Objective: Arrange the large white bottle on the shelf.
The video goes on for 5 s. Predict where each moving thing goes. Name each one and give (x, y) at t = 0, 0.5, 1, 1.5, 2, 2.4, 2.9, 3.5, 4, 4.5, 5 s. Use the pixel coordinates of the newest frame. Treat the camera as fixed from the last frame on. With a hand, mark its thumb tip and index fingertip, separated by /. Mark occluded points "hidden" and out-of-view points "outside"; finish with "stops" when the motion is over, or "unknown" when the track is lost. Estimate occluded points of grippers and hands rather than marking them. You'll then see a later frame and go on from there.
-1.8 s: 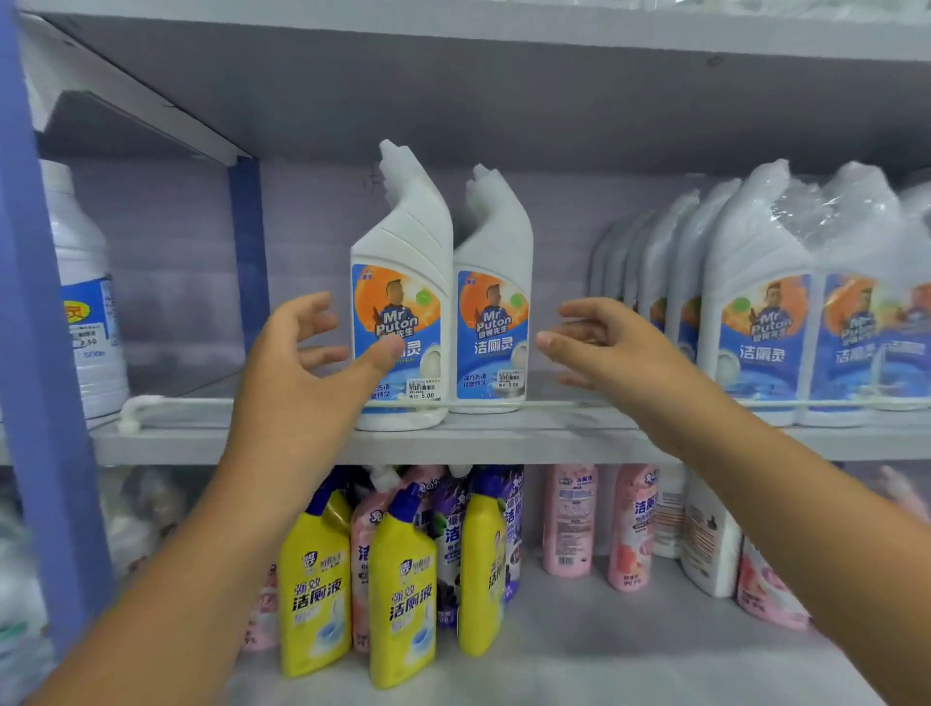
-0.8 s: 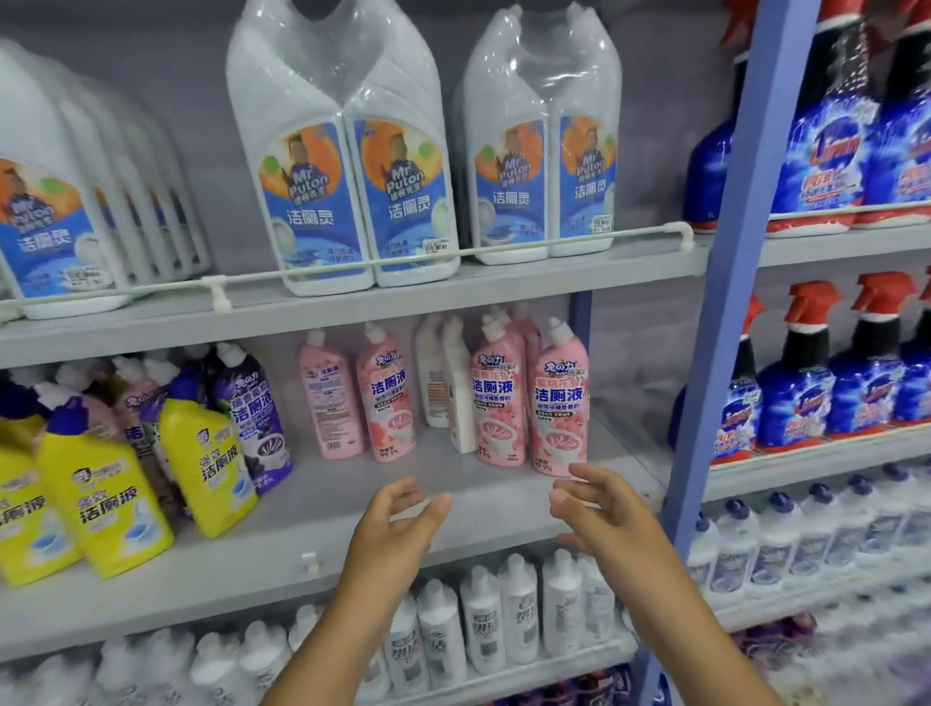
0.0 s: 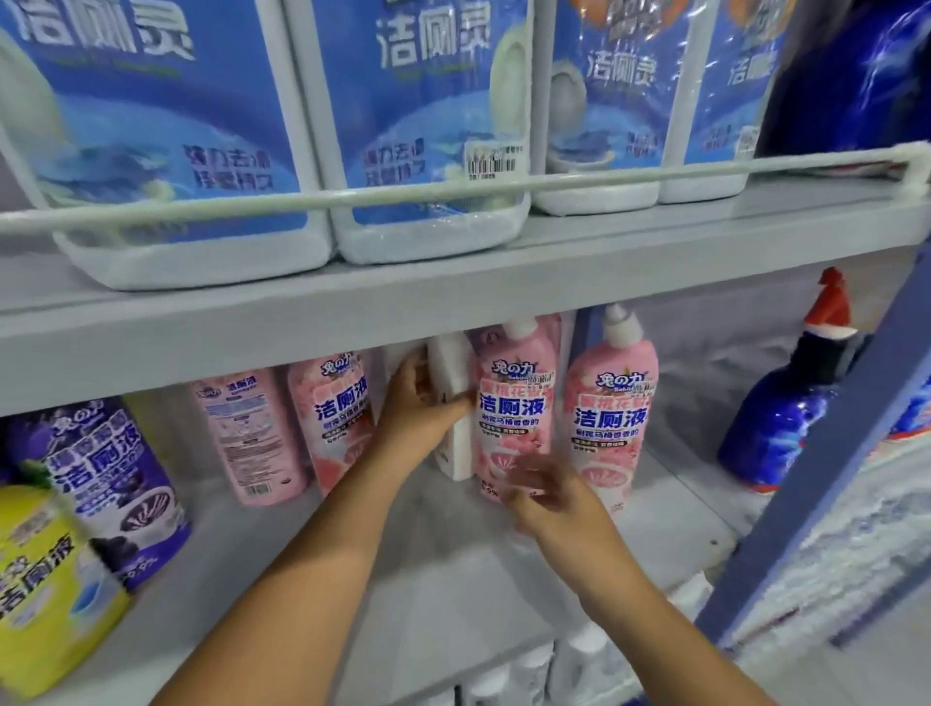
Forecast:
white angled-neck cleaner bottle: (454, 408) (458, 402) (404, 452) (184, 542) (173, 528) (173, 527) (179, 514) outside outside hidden hidden
white angled-neck cleaner bottle: (399, 361) (399, 361) (399, 361) (411, 372) (416, 391) (389, 461) (334, 559) (336, 611) outside hidden hidden
left hand: (485, 395)/(442, 356) (489, 405)/(455, 376) (429, 486)/(410, 466) (214, 579)/(195, 572) (198, 580)/(142, 575) (196, 574)/(135, 535) (204, 557)/(140, 545) outside unknown
right hand: (504, 494)/(510, 462) (509, 493)/(510, 452) (498, 502)/(498, 450) (395, 375)/(431, 343) (373, 366)/(406, 335) (347, 443)/(370, 428) (283, 573)/(305, 508) (310, 681)/(327, 595) outside unknown

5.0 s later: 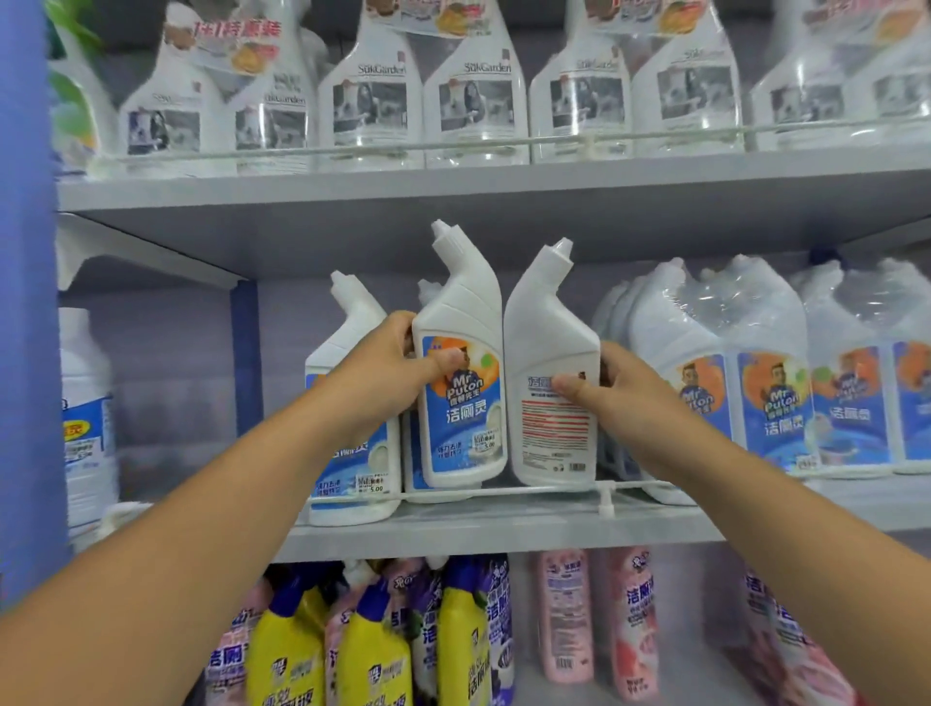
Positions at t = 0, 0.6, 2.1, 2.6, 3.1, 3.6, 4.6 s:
white angled-neck cleaner bottle: (460, 364) (476, 409) (436, 414) (439, 413) (442, 413) (425, 409) (432, 403)
white angled-neck cleaner bottle: (551, 371) (556, 391) (513, 368) (513, 368) (513, 368) (513, 368) (549, 391)
white angled-neck cleaner bottle: (354, 408) (354, 408) (339, 414) (338, 413) (336, 412) (330, 411) (327, 404)
left hand: (472, 353)/(446, 340) (515, 356)/(461, 285) (315, 337)/(359, 380) unknown
right hand: (552, 376)/(557, 358) (549, 377)/(570, 375) (457, 343)/(436, 379) unknown

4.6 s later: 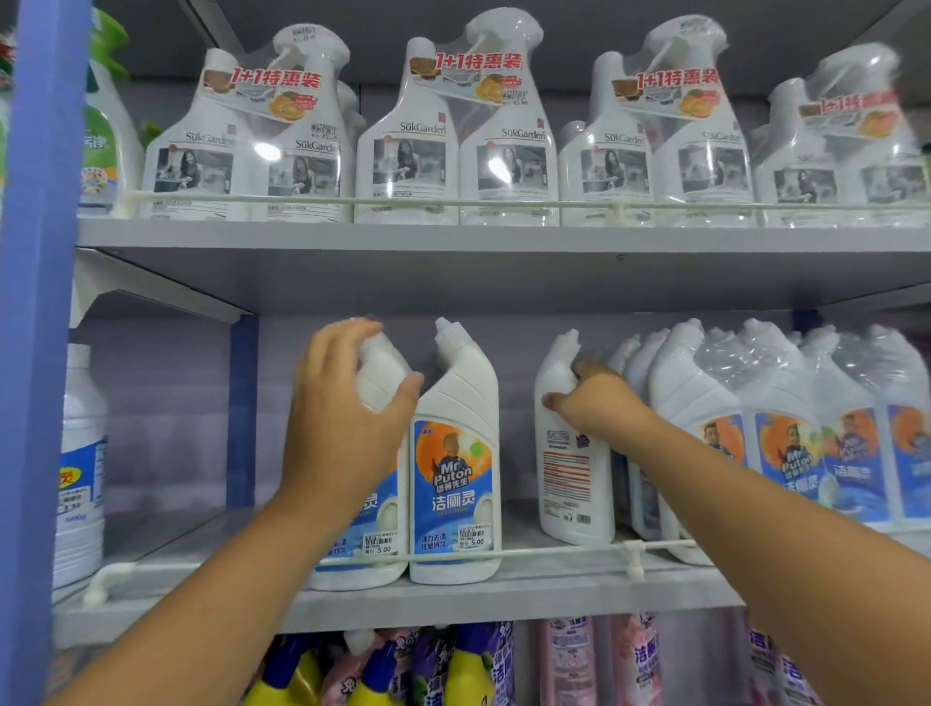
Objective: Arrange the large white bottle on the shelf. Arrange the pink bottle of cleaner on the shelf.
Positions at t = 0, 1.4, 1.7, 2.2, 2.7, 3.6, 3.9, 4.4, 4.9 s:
white angled-neck cleaner bottle: (572, 444) (556, 454) (548, 453) (549, 453) (546, 447) (564, 452) stops
pink cleaner bottle: hidden hidden hidden hidden hidden (840, 690) (840, 690) (817, 678) (807, 690)
pink cleaner bottle: hidden hidden hidden hidden hidden outside outside (909, 697) (889, 700)
left hand: (411, 375)/(383, 328) (361, 435)/(355, 437) (371, 453)/(357, 458) (367, 459)/(346, 457) (351, 479)/(335, 459) outside outside outside/(794, 689) outside/(788, 680)
right hand: (549, 388)/(575, 375) (548, 371)/(548, 391) (549, 393)/(553, 401) (538, 459)/(537, 448) (535, 459)/(552, 447) outside outside outside outside

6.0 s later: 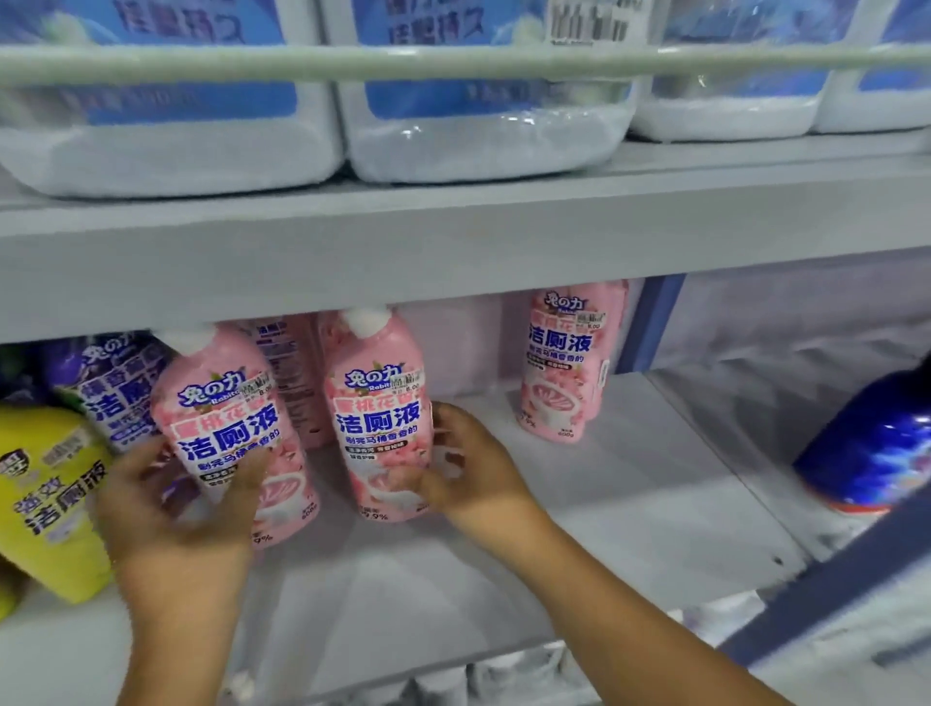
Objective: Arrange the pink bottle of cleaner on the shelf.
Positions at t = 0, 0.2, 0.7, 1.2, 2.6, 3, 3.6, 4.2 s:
pink cleaner bottle: (236, 437) (230, 444) (230, 444) (230, 444) (230, 444) (230, 444) (230, 444) (339, 434)
pink cleaner bottle: (380, 418) (383, 415) (383, 415) (383, 415) (383, 415) (383, 415) (383, 415) (448, 413)
pink cleaner bottle: (564, 361) (564, 361) (556, 353) (520, 354) (556, 325) (550, 325) (560, 325) (560, 325)
pink cleaner bottle: (614, 342) (614, 342) (601, 339) (628, 338) (627, 321) (622, 318) stops
left hand: (264, 437)/(231, 445) (449, 488)/(424, 472) (572, 378)/(535, 343) (539, 387)/(498, 347) (572, 358)/(537, 331) (559, 361)/(530, 339) (285, 489)/(277, 481) (357, 486)/(334, 441)
right hand: (393, 472)/(408, 422) (621, 371)/(616, 375) (589, 368)/(593, 339) (604, 368)/(634, 351) (592, 347)/(638, 321) (586, 350)/(643, 324) (566, 352)/(578, 359) (445, 445)/(453, 403)

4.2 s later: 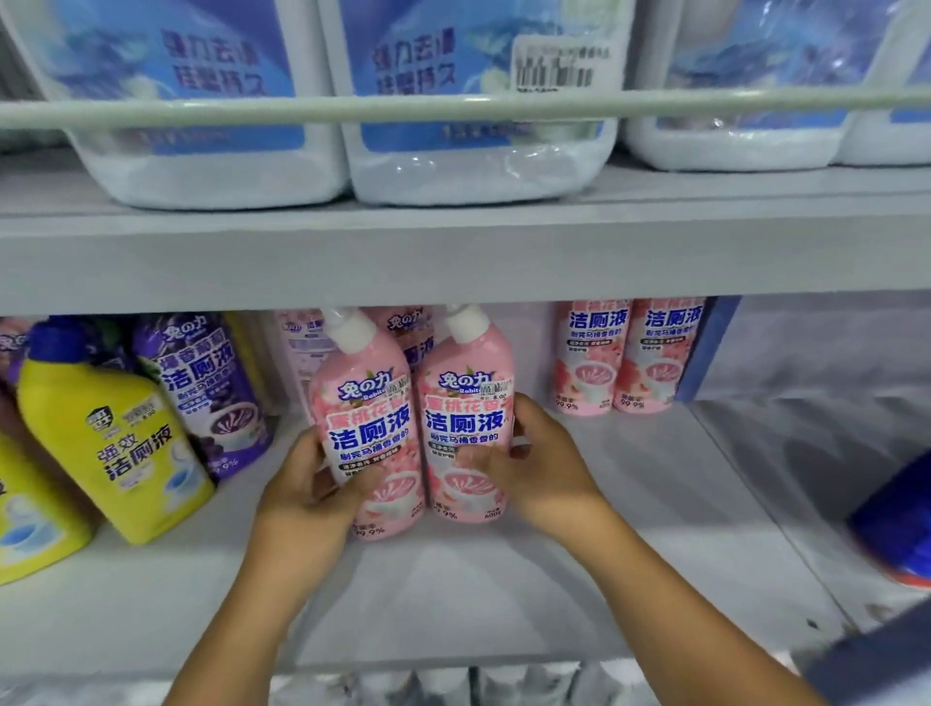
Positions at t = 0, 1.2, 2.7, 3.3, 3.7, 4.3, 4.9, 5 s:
pink cleaner bottle: (367, 426) (530, 354) (542, 338) stops
pink cleaner bottle: (467, 418) (684, 368) (686, 353) stops
pink cleaner bottle: (301, 349) (301, 349) (301, 349) (375, 371) (492, 371) (524, 399) (520, 398) (514, 399)
pink cleaner bottle: (410, 335) (410, 335) (410, 335) (482, 375) (615, 382) stops
left hand: (377, 476)/(360, 432) (532, 360)/(532, 345) (304, 377)/(279, 359) (379, 389)/(361, 359) (495, 392)/(474, 357) (555, 421)/(503, 386) (544, 457)/(502, 381) (529, 463)/(501, 389)
right hand: (461, 448)/(473, 409) (687, 371)/(697, 345) (434, 391)/(448, 358) (461, 399)/(484, 358) (593, 412)/(619, 368) (601, 413)/(628, 363) (597, 430)/(629, 375) (595, 444)/(627, 392)

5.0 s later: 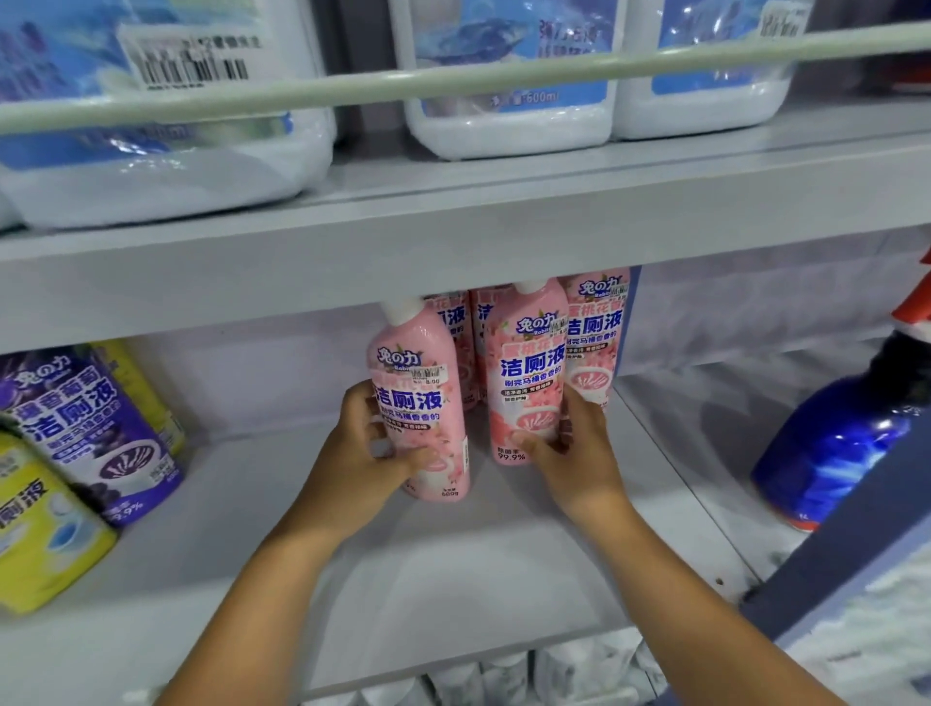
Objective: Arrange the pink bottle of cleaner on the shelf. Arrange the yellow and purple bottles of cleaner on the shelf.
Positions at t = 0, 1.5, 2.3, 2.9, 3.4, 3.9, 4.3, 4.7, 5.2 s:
pink cleaner bottle: (419, 402) (445, 366) (445, 366) (445, 366) (445, 366) (445, 366) hidden hidden hidden
yellow bottle with blue cap: outside outside outside outside (194, 410) (214, 390) stops
yellow bottle with blue cap: (39, 521) (39, 521) (7, 491) (75, 485) (341, 377) (346, 382) stops
left hand: (441, 465)/(405, 394) (392, 440)/(335, 418) outside outside (198, 427)/(178, 420) (24, 539)/(11, 516) outside outside outside
right hand: (510, 435)/(539, 379) (468, 447)/(476, 428) outside outside/(49, 489) (290, 410)/(341, 383) (221, 461)/(244, 410) outside outside outside

